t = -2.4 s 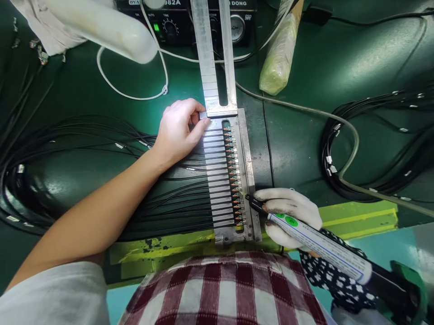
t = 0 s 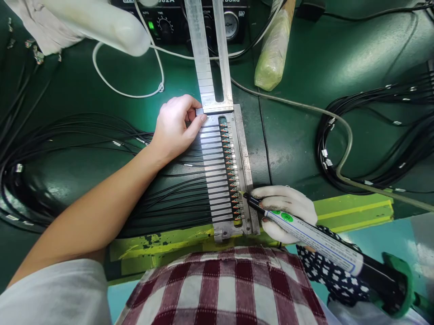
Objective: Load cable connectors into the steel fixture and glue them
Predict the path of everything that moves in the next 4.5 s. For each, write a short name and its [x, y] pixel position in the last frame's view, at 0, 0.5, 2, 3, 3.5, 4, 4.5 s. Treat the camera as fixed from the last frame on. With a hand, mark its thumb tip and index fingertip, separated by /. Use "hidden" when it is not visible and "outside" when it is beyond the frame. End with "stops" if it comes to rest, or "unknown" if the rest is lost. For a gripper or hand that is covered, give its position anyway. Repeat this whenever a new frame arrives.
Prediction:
glue syringe with green cap: [330, 247] [332, 249] [330, 258] [330, 255] [330, 271] stops
right hand: [260, 219]/[260, 208] [259, 220]/[260, 211] [261, 229]/[260, 217] [259, 227]/[260, 215] [263, 237]/[261, 226] stops

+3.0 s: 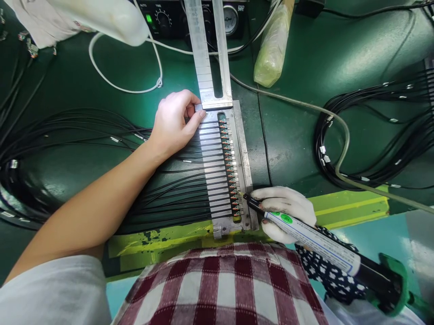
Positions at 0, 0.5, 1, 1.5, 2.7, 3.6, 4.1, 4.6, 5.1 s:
glue syringe with green cap: [328, 247] [327, 263] [329, 262] [329, 262] [328, 270] [329, 271] [333, 286] stops
right hand: [258, 222]/[259, 210] [262, 231]/[260, 221] [261, 230]/[259, 219] [261, 231]/[260, 220] [262, 234]/[260, 225] [262, 235]/[260, 226] [265, 247]/[264, 235] stops

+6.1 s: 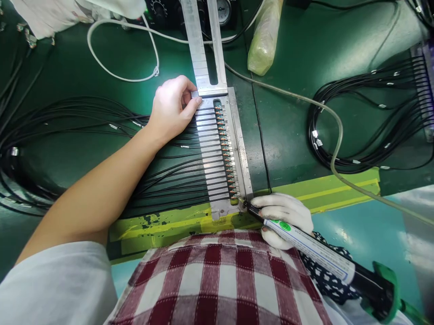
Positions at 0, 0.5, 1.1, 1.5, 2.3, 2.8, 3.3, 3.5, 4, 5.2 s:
glue syringe with green cap: [322, 255] [322, 255] [322, 254] [323, 254] [329, 228] [352, 137] [399, 121] [361, 103] [309, 85] hidden
tape-wrapped cardboard sleeve: [265, 33] [265, 33] [265, 33] [265, 33] [265, 33] [272, 31] [241, 114] [220, 147] [235, 145] hidden
left hand: [204, 100]/[198, 97] [201, 100]/[195, 97] [204, 101]/[195, 96] [204, 100]/[195, 96] [201, 102]/[196, 97] [270, 71]/[258, 51] [206, 146]/[227, 107] [181, 175]/[195, 153] [209, 188]/[213, 147] [198, 119]/[196, 105]
right hand: [261, 227]/[259, 217] [262, 227]/[259, 217] [262, 228]/[259, 218] [261, 227]/[260, 216] [278, 217]/[276, 206] [417, 114]/[377, 110] outside outside/[380, 85] [390, 80]/[279, 86] unknown

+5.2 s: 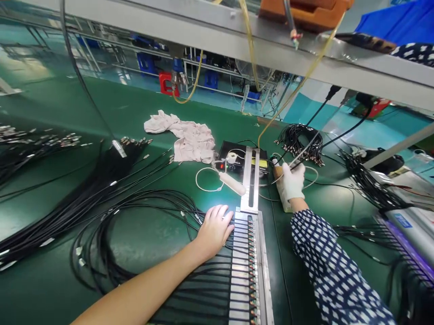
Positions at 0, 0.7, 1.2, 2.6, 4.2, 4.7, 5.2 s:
hinged steel fixture: [250, 271] [248, 273] [241, 261] [243, 264] hidden [341, 197] [327, 192]
bundle of black cables: [149, 248] [149, 248] [149, 248] [149, 248] [305, 262] [305, 202] [305, 202]
silver UV curing lamp: [414, 239] [414, 239] [414, 239] [414, 239] [414, 239] [414, 239] outside
left hand: [231, 224]/[232, 214] [231, 223]/[233, 214] [226, 219]/[228, 216] outside [304, 240]/[291, 231] [257, 216]/[252, 210] [251, 215]/[246, 210]

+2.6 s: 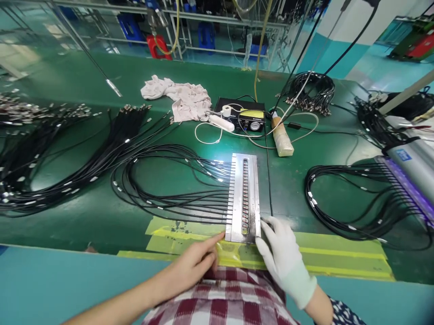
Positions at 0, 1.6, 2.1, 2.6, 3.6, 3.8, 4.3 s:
hinged steel fixture: [243, 199] hidden [346, 146] [332, 143] [332, 143] [332, 143] hidden
bundle of black cables: [170, 184] [286, 183] [295, 145] stops
silver UV curing lamp: [415, 176] [415, 176] [415, 176] outside [366, 127] [361, 122] [364, 127]
left hand: [215, 254]/[225, 233] [282, 155]/[276, 157] [253, 159]/[249, 157] [248, 160]/[244, 159] [247, 159]/[244, 159] [247, 159]/[244, 159] [266, 173]/[264, 175]

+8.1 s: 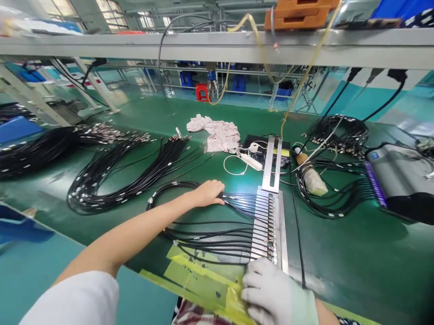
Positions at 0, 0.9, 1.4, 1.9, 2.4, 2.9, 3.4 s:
bundle of black cables: [200, 221] [200, 228] [197, 227] [199, 221] [218, 217] [210, 206] [203, 200]
left hand: [225, 203]/[222, 193] [222, 191]/[214, 190] [206, 192]/[202, 194] [204, 255]/[204, 253] [229, 238]/[217, 247] [216, 223]/[200, 221] [211, 215]/[201, 214]
right hand: [249, 303]/[246, 304] [280, 208]/[280, 199] stops

